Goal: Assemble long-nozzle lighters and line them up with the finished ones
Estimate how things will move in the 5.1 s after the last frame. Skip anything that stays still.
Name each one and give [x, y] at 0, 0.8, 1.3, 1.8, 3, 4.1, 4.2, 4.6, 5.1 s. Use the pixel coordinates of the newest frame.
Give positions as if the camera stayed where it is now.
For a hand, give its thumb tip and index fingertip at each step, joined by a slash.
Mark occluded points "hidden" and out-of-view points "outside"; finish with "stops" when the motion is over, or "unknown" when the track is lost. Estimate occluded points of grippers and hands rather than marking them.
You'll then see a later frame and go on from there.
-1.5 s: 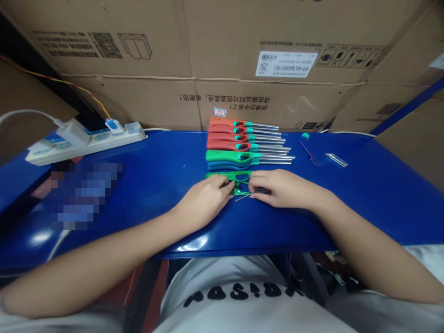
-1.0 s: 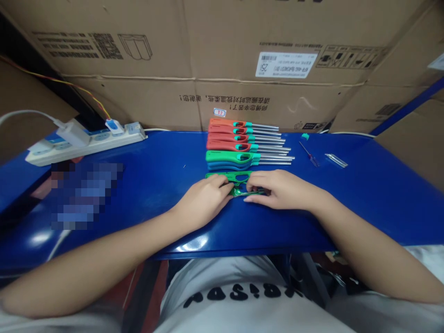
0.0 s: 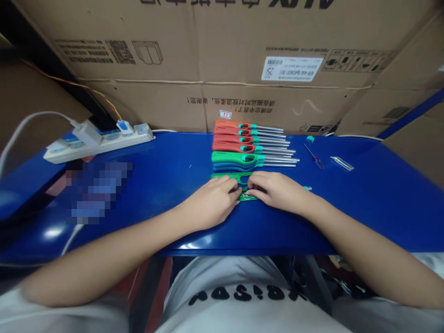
left hand: [240, 203]/[242, 195] [238, 201]/[241, 195] [237, 203]/[245, 201] [235, 202]/[243, 200] [232, 198]/[241, 197] [233, 198]/[242, 196] [234, 199]/[243, 197] [232, 201]/[245, 200] [230, 203]/[244, 199]
right hand: [247, 192]/[252, 194] [252, 197]/[254, 198] [253, 206]/[263, 203] [253, 199]/[251, 196] [254, 193]/[253, 193] [257, 192]/[252, 194] [257, 192]/[251, 191] [258, 196]/[254, 197] [256, 192]/[255, 197]

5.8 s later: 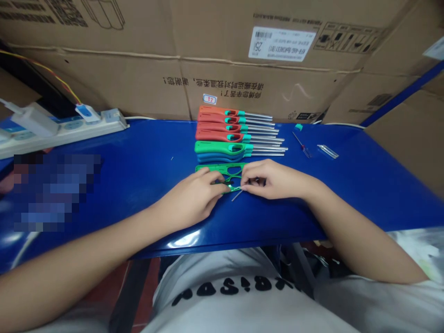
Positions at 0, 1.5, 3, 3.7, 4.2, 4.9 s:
right hand: [246, 189]/[244, 192] [249, 190]/[241, 192] [246, 194]/[238, 195] [247, 199]/[241, 199] [319, 140]/[320, 138] [318, 134]/[316, 128]

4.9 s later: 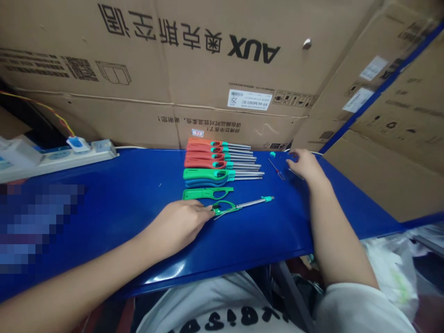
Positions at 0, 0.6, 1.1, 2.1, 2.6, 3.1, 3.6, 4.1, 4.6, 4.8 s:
small teal plastic trigger: [273, 154] [273, 154] [274, 154] [261, 186] [257, 191] [248, 189] [250, 190] [247, 196] [243, 193] [234, 197]
left hand: [208, 217]/[213, 219] [210, 219]/[214, 217] [214, 215]/[215, 217] [214, 220]/[210, 222] [212, 217]/[215, 208] stops
right hand: [288, 160]/[286, 155] [279, 162]/[272, 158] [277, 158]/[270, 158] [258, 191]/[271, 190] [250, 191]/[267, 194] [251, 196]/[256, 195] [251, 199]/[265, 197] [246, 193]/[261, 198] [248, 198]/[255, 201] [241, 202]/[242, 203]

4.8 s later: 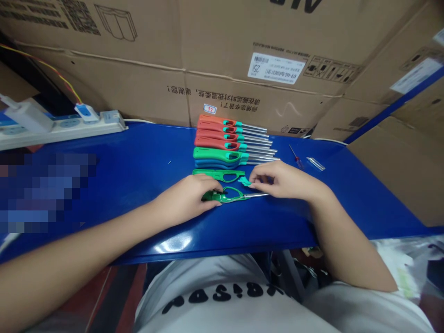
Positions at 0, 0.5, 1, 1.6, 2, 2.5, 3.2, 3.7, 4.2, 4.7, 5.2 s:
small teal plastic trigger: [245, 181] [232, 193] [227, 195] [226, 195] [229, 187] stops
clear lighter gas tank: [316, 164] [316, 164] [316, 164] [316, 164] [316, 164] [316, 164] [223, 177] [219, 175] [221, 181] stops
left hand: [220, 203]/[223, 194] [220, 204]/[223, 195] [219, 205]/[223, 196] [219, 204]/[221, 195] [222, 205]/[226, 192] [223, 201]/[221, 192] [227, 188]/[228, 177] [230, 185]/[221, 183] [230, 185]/[223, 185] [226, 186]/[226, 185] [226, 182]/[225, 182]
right hand: [252, 187]/[252, 189] [242, 194]/[241, 197] [235, 197]/[234, 201] [237, 199]/[238, 205] [244, 173]/[251, 182] [312, 165]/[313, 166] [226, 185]/[225, 181] [226, 202]/[227, 203] [227, 178]/[231, 178] [228, 178]/[236, 185] [231, 181]/[231, 172]

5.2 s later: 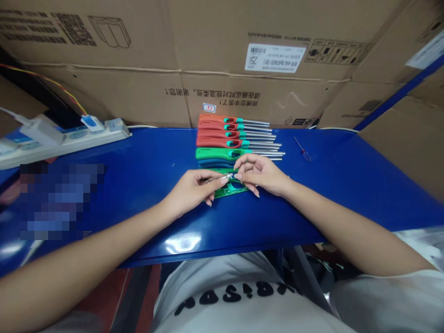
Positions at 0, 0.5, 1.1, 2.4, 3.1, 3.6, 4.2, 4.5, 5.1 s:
right hand: [235, 179]/[235, 171] [234, 183]/[232, 173] [233, 183]/[233, 175] [234, 176]/[234, 182] [236, 177]/[232, 184] [235, 178]/[233, 184] [232, 179]/[236, 188] [234, 178]/[235, 184] [233, 180]/[238, 181]

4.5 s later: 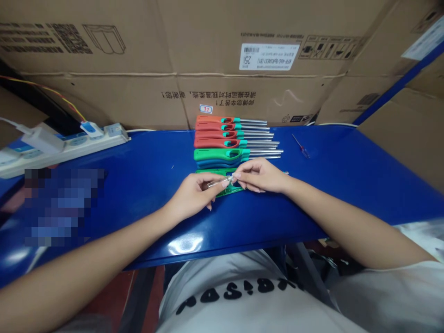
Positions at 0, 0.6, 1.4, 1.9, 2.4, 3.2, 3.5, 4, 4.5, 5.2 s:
clear lighter gas tank: [221, 182] [221, 183] [222, 182] [222, 180] [223, 182] [216, 185] [215, 194] stops
left hand: [233, 184]/[232, 183] [231, 185]/[232, 182] [231, 186]/[231, 184] [229, 185]/[229, 182] [230, 186]/[232, 187] [222, 189]/[220, 186] [220, 199]/[220, 195] [220, 196]/[221, 196] [220, 196]/[219, 197] [222, 195]/[224, 191]
right hand: [232, 178]/[234, 184] [232, 180]/[236, 180] [229, 175]/[240, 182] [228, 175]/[237, 180] [227, 177]/[238, 181] [231, 168]/[234, 174] [232, 169]/[234, 173] [231, 185]/[232, 186] [227, 189]/[231, 189] [243, 186]/[241, 185]

